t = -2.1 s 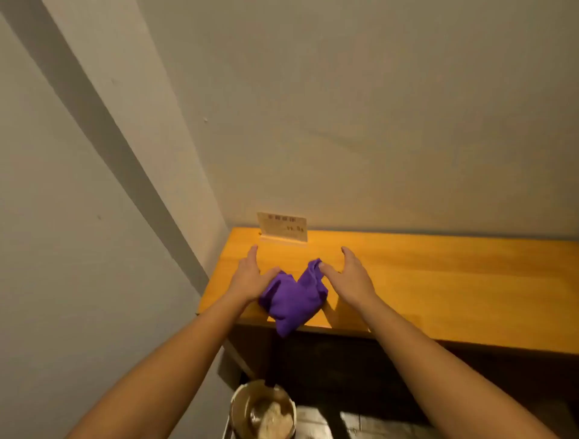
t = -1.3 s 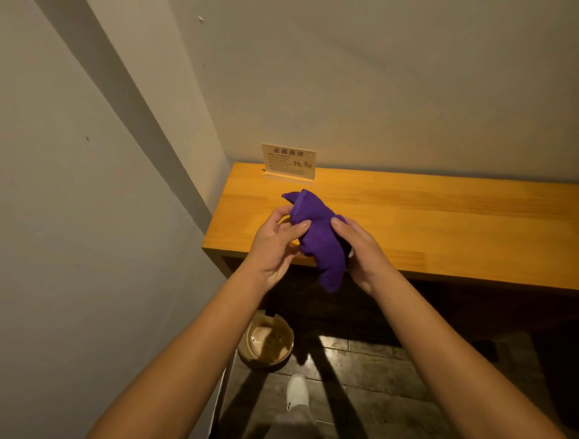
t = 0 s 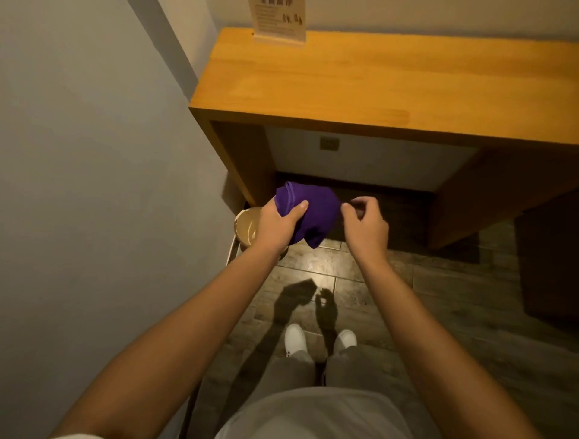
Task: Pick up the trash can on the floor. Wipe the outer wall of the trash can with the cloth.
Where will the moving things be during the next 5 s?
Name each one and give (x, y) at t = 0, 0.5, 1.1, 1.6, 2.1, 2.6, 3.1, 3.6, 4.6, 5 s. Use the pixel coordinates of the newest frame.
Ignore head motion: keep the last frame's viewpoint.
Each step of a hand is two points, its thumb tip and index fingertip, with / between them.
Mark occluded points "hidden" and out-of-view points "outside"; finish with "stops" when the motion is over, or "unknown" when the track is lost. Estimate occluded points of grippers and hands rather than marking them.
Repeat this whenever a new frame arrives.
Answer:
purple cloth: (309, 212) (328, 228) (319, 233) (323, 221) (316, 230) (307, 227) (305, 228) (333, 234) (324, 233) (305, 231)
beige plastic trash can: (252, 228) (252, 228) (268, 233) (289, 234) (304, 237) (305, 235) (302, 236) (303, 239) (299, 242) (307, 241)
left hand: (305, 200)/(295, 193) (324, 243)/(321, 227) (291, 240)/(281, 232) (287, 226)/(285, 223) (294, 226)/(297, 225) (293, 221)/(298, 223) (294, 223)/(301, 225) (297, 226)/(295, 225) (282, 227)/(288, 231) (288, 225)/(295, 229)
right hand: (346, 202)/(353, 199) (324, 219)/(331, 215) (319, 227)/(322, 220) (325, 214)/(327, 211) (322, 219)/(315, 222) (302, 227)/(304, 218) (297, 226)/(300, 218) (335, 226)/(339, 226) (322, 228)/(328, 225) (296, 234)/(299, 224)

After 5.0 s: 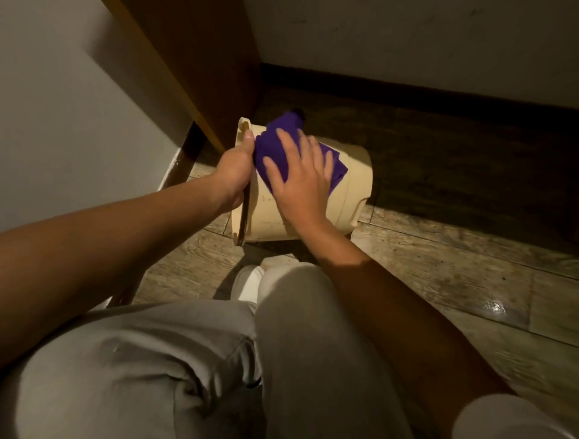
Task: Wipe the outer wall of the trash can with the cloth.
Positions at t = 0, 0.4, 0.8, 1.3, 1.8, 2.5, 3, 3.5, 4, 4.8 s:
purple cloth: (294, 156) (356, 198) (301, 159) (334, 190) (318, 180) (332, 208) (332, 167) (331, 177) (362, 161) (378, 174)
beige plastic trash can: (301, 186) (284, 193) (268, 188) (269, 190) (264, 180) (269, 183) (285, 190) (277, 185) (298, 172) (295, 182)
left hand: (248, 133)/(270, 150) (245, 127)/(260, 151) (245, 139)/(269, 160) (227, 142)/(251, 166) (270, 201)/(270, 191) (236, 218)/(252, 184) (268, 165)/(269, 146) (240, 138)/(243, 137) (270, 142)/(285, 150) (244, 133)/(257, 149)
right hand: (269, 158)/(282, 136) (358, 190)/(375, 183) (305, 149)/(317, 132) (335, 175)/(348, 172) (321, 160)/(335, 152) (334, 192)/(346, 186) (336, 150)/(351, 135) (327, 169)/(345, 158) (364, 144)/(385, 134) (379, 159)/(388, 166)

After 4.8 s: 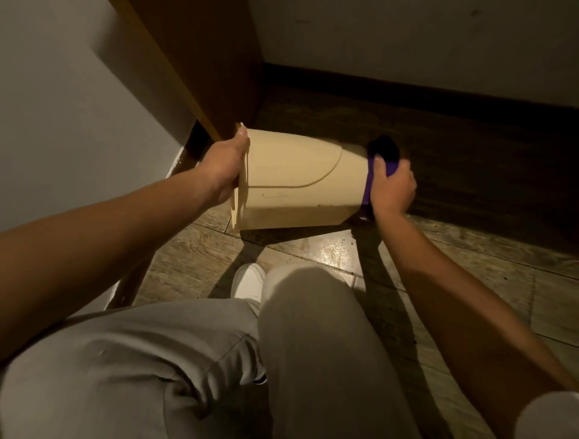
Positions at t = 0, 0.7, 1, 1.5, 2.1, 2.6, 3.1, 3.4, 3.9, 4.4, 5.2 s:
purple cloth: (379, 172) (338, 159) (358, 195) (351, 163) (314, 170) (380, 202) (311, 153) (297, 165) (361, 191) (298, 136) (293, 144)
beige plastic trash can: (297, 179) (282, 185) (286, 186) (290, 183) (297, 197) (288, 174) (279, 177) (285, 179) (282, 175) (288, 178) (288, 170)
left hand: (246, 130)/(259, 146) (245, 145)/(255, 153) (239, 142)/(249, 154) (272, 155)/(273, 142) (262, 157)/(278, 166) (268, 157)/(273, 155) (268, 165)/(279, 169) (263, 155)/(276, 150) (273, 147)/(275, 143) (277, 154)/(286, 141) (266, 137)/(279, 128)
right hand: (380, 158)/(390, 165) (328, 158)/(350, 144) (361, 178)/(379, 176) (353, 148)/(372, 136) (298, 171)/(316, 151) (381, 194)/(399, 191) (313, 144)/(331, 124) (294, 161)/(313, 142) (364, 178)/(379, 175) (296, 133)/(314, 111) (287, 142)/(309, 114)

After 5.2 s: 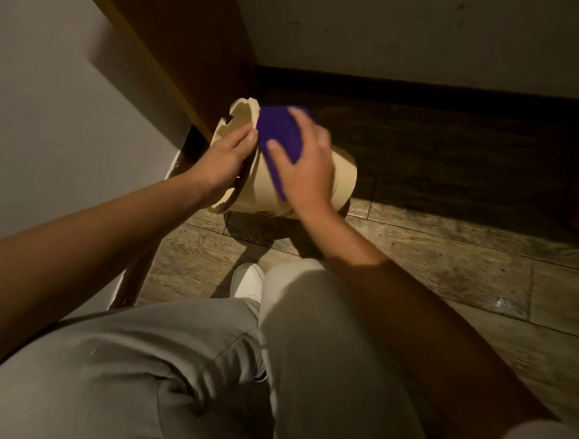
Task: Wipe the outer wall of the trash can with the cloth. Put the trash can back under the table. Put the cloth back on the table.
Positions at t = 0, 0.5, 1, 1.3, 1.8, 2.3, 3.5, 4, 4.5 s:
purple cloth: (282, 141) (346, 180) (315, 201) (312, 191) (232, 177) (260, 199) (281, 160) hidden hidden
beige plastic trash can: (279, 167) (263, 168) (259, 172) (246, 160) (229, 175) (201, 169) (169, 147) hidden hidden
left hand: (256, 135)/(269, 126) (211, 130)/(219, 131) (201, 131)/(209, 134) (204, 109)/(215, 118) (186, 116)/(193, 123) (139, 107)/(147, 110) (211, 90)/(209, 126) unknown
right hand: (276, 140)/(297, 111) (342, 176)/(364, 160) (306, 214)/(317, 191) (302, 177)/(314, 159) (216, 189)/(229, 161) (242, 187)/(249, 162) (262, 150)/(285, 123) unknown

